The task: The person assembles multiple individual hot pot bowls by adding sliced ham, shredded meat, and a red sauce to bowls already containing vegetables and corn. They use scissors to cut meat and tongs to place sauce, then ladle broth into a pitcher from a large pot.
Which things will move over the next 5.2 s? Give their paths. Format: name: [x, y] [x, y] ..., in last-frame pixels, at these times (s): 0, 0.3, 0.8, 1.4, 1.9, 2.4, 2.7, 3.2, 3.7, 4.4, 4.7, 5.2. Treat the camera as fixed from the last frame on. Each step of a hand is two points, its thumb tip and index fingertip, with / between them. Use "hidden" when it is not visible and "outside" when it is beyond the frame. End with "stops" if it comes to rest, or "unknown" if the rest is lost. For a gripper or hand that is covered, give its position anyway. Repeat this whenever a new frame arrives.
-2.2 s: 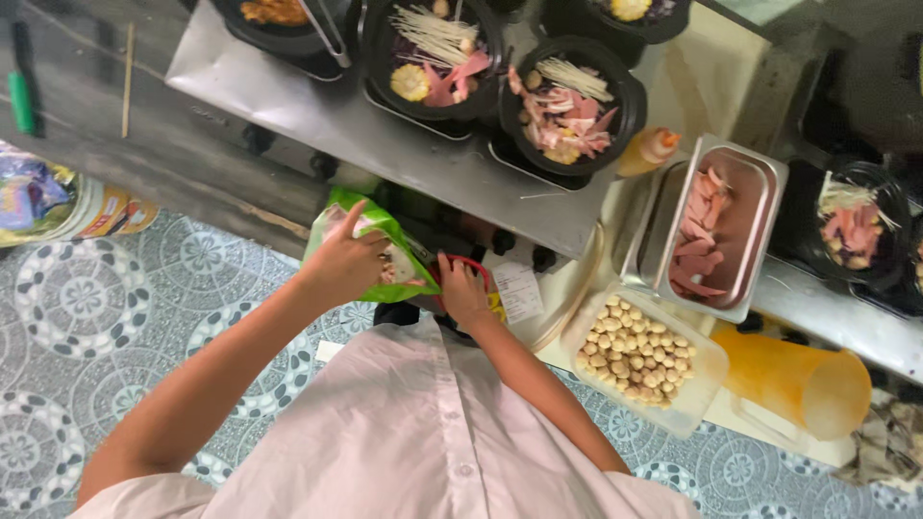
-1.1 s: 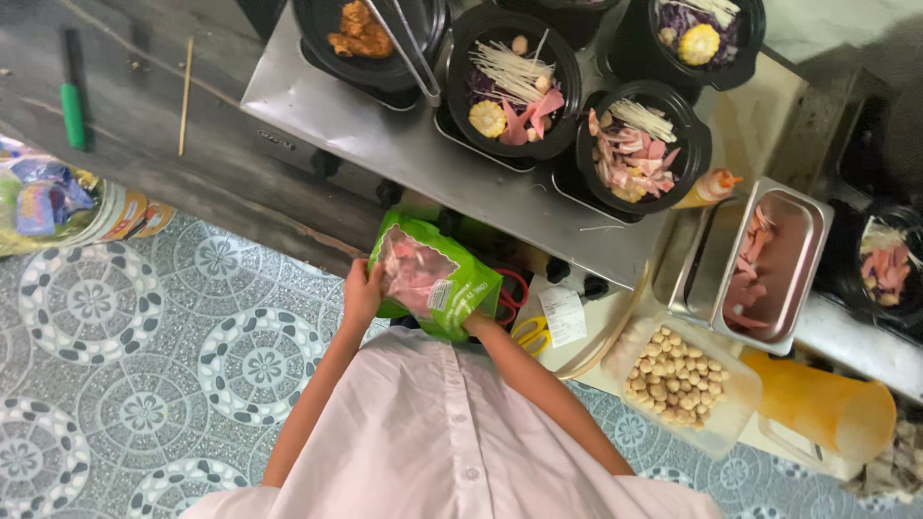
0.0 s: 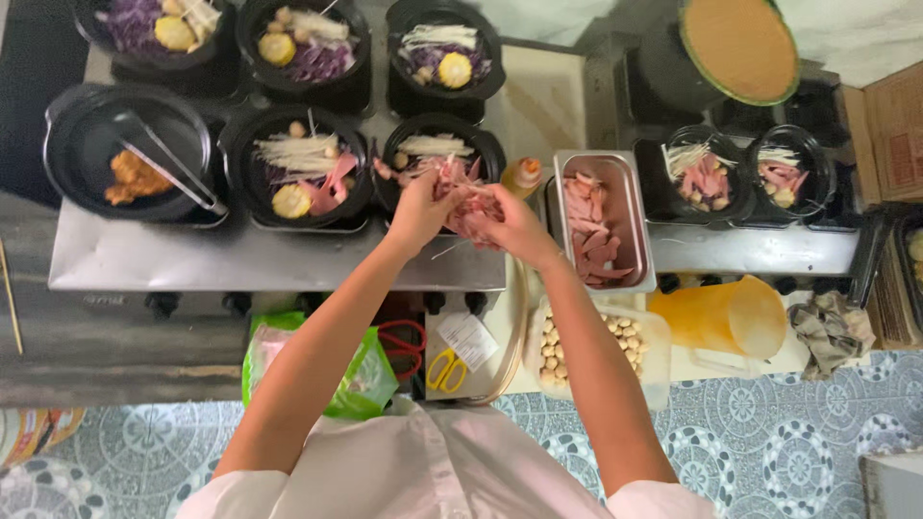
bunch of sliced raw meat: [464, 205] [463, 181] [428, 154] [426, 160] [427, 171] [426, 170] [430, 172] [434, 176] [436, 193] [424, 181] [427, 182] [361, 194]
left hand: [467, 189]/[454, 188] [466, 158]/[450, 151] [406, 105]/[411, 114] [395, 118]/[393, 125] [405, 139]/[414, 140] [396, 136]/[404, 137] [387, 135]/[400, 138] [411, 146]/[414, 147] [425, 150]/[414, 162] [407, 136]/[399, 152] [392, 143]/[391, 159] [312, 165]/[323, 185]
right hand: [469, 218]/[467, 198] [459, 184]/[465, 177] [455, 169]/[458, 122] [466, 136]/[447, 136] [464, 149]/[451, 147] [457, 158]/[452, 151] [465, 160]/[461, 151] [460, 154]/[462, 138] [433, 169]/[431, 157] [416, 182]/[430, 160] [462, 140]/[472, 145] [453, 158]/[452, 145]

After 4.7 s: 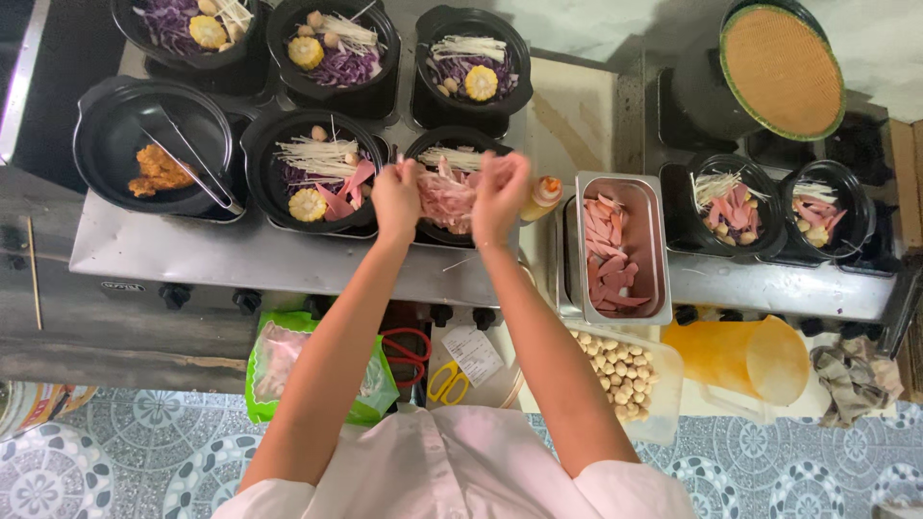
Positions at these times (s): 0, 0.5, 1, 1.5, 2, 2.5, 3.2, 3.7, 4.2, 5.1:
green plastic meat bag: [312, 365] [312, 365] [312, 365] [312, 365] [312, 365] [257, 388] [130, 405] [185, 405] [270, 371] hidden
bunch of sliced raw meat: [444, 195] [376, 203] [383, 218] [378, 237] [430, 338] [335, 356] hidden hidden hidden hidden
left hand: [412, 153]/[410, 169] [330, 171]/[340, 192] [342, 187]/[352, 196] [334, 208]/[347, 219] [394, 315]/[381, 301] [306, 362]/[294, 349] [141, 375]/[146, 357] [260, 359]/[239, 340] [276, 379]/[208, 383] [664, 205]/[672, 192]
right hand: [483, 157]/[493, 162] [472, 172]/[473, 159] [475, 176]/[471, 160] [486, 179]/[483, 170] [440, 333]/[429, 323] [327, 359]/[322, 353] [275, 368]/[271, 355] [399, 358]/[399, 349] [624, 323]/[614, 318] [766, 330]/[774, 332]

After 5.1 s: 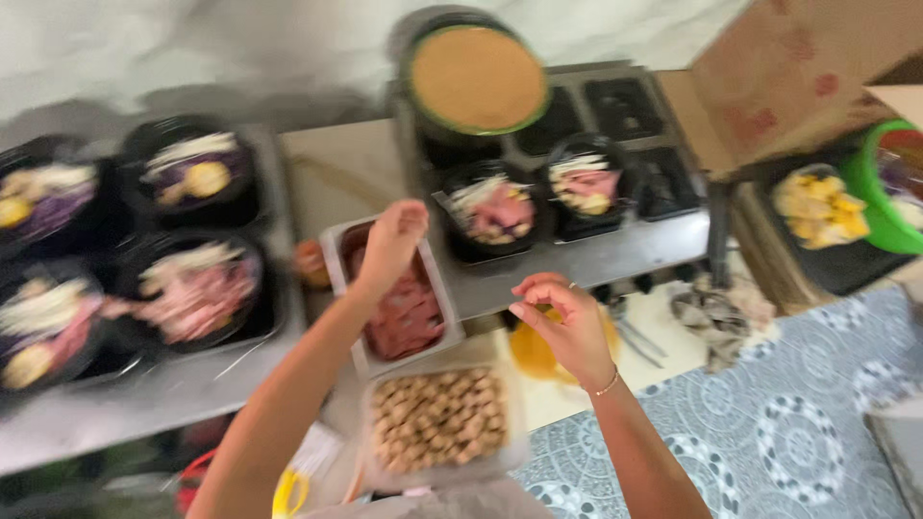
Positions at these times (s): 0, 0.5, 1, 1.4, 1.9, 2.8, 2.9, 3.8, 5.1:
round woven tray with green rim: [477, 79] [461, 82] [356, 137] [354, 152] [373, 173] [364, 184] [367, 187] [355, 200] [375, 152]
metal ladle: hidden hidden hidden [435, 77] [473, 102] [469, 104] [474, 106] [458, 90] [463, 70]
left hand: [423, 221]/[426, 206] [443, 123]/[444, 123] [342, 224]/[332, 216] [347, 238]/[351, 229] [365, 251]/[372, 246] [359, 265]/[365, 258] [359, 266]/[365, 260] [352, 279]/[360, 275] [369, 226]/[374, 221]
right hand: [518, 309]/[526, 308] [619, 250]/[611, 249] [481, 96]/[492, 94] [492, 73]/[492, 72] [505, 85]/[511, 89] [500, 86]/[508, 91] [485, 89]/[491, 96] [500, 61]/[506, 74] [545, 7]/[542, 24]

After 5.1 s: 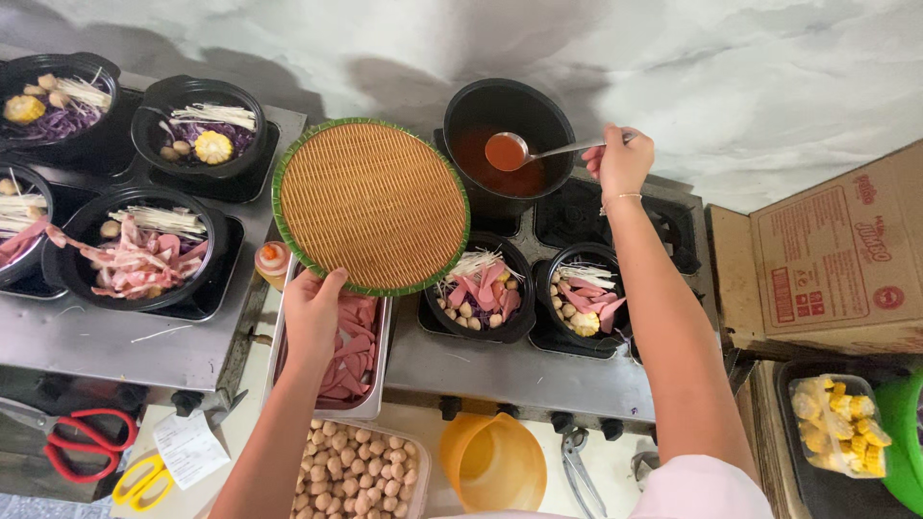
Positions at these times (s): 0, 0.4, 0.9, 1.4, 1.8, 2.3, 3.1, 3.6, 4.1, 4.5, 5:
round woven tray with green rim: [371, 206] [361, 212] [278, 241] outside outside [149, 294] [313, 252] [297, 257] [258, 265] [18, 314] outside
metal ladle: [508, 151] [506, 151] [434, 142] [219, 216] [143, 228] [307, 180] [507, 183] [491, 156] [478, 142] [291, 188] [142, 247]
left hand: [341, 270]/[350, 266] [331, 277]/[340, 272] [248, 319]/[259, 313] outside outside [120, 391]/[133, 383] [291, 324]/[301, 318] [274, 335]/[284, 328] [234, 349]/[242, 341] [20, 426]/[30, 425] outside
right hand: [610, 125]/[601, 140] [614, 126]/[605, 139] [560, 94]/[555, 106] [325, 157]/[327, 175] [194, 251]/[205, 247] [442, 177]/[428, 198] [537, 164]/[533, 178] [583, 148]/[569, 163] [600, 119]/[588, 134] [426, 143]/[421, 163] [206, 288]/[207, 277]

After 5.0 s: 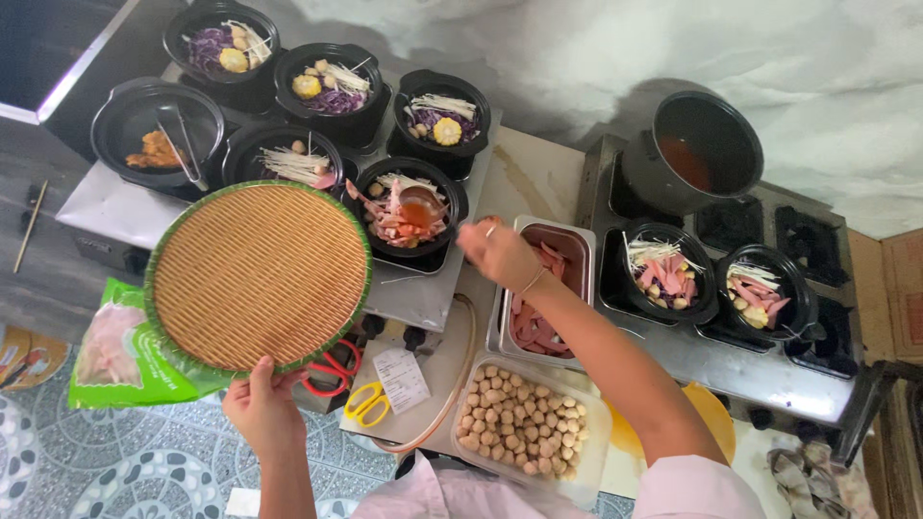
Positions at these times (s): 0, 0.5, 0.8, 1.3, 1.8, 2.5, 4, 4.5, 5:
round woven tray with green rim: [258, 278] [407, 241] [491, 231] [479, 240] [478, 243] [397, 256] [528, 233] stops
metal ladle: [421, 206] [565, 169] [722, 150] [656, 178] [685, 163] [614, 154] [734, 141] [652, 172] [672, 159]
left hand: [261, 359]/[267, 360] [386, 315]/[393, 311] [469, 299]/[476, 295] [469, 306]/[475, 303] [465, 313]/[471, 310] [383, 337]/[389, 335] [500, 295]/[506, 291] [509, 293]/[515, 292] [510, 292]/[516, 289]
right hand: [463, 245]/[464, 237] [706, 194]/[686, 197] [759, 173]/[756, 173] [719, 175]/[708, 180] [780, 165]/[759, 172] [765, 137]/[738, 149] [768, 174]/[758, 170] [704, 173]/[693, 175] [774, 159]/[754, 161]

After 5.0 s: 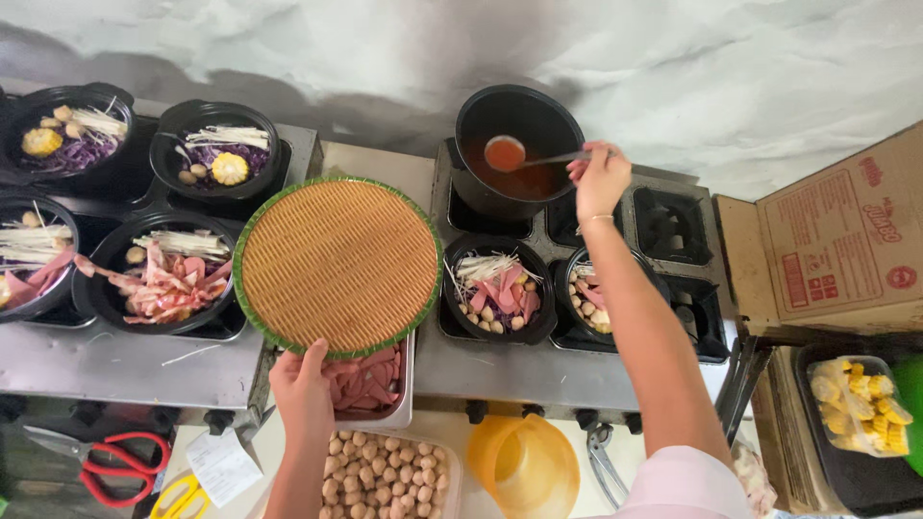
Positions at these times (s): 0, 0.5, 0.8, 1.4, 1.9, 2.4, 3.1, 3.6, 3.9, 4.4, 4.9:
round woven tray with green rim: [337, 267] [326, 221] [211, 237] outside [63, 285] [366, 226] [374, 230] [386, 226] [382, 216] [301, 211] outside
metal ladle: [505, 154] [404, 146] [200, 185] [5, 224] [165, 178] [546, 152] [496, 176] [512, 161] [506, 149] [330, 182] [28, 240]
left hand: [318, 341]/[328, 335] [313, 287]/[322, 278] [200, 311]/[216, 306] outside [50, 380]/[66, 369] [343, 284]/[351, 279] [351, 290]/[360, 286] [361, 285]/[371, 281] [358, 272]/[367, 270] [276, 279]/[291, 276] outside
right hand: [601, 142]/[584, 146] [544, 94]/[524, 110] [349, 109]/[333, 130] [69, 211]/[73, 214] [293, 162]/[284, 168] [583, 163]/[575, 164] [584, 166]/[570, 170] [612, 150]/[594, 157] [623, 134]/[601, 142] [477, 122]/[454, 139] [159, 170]/[152, 184]

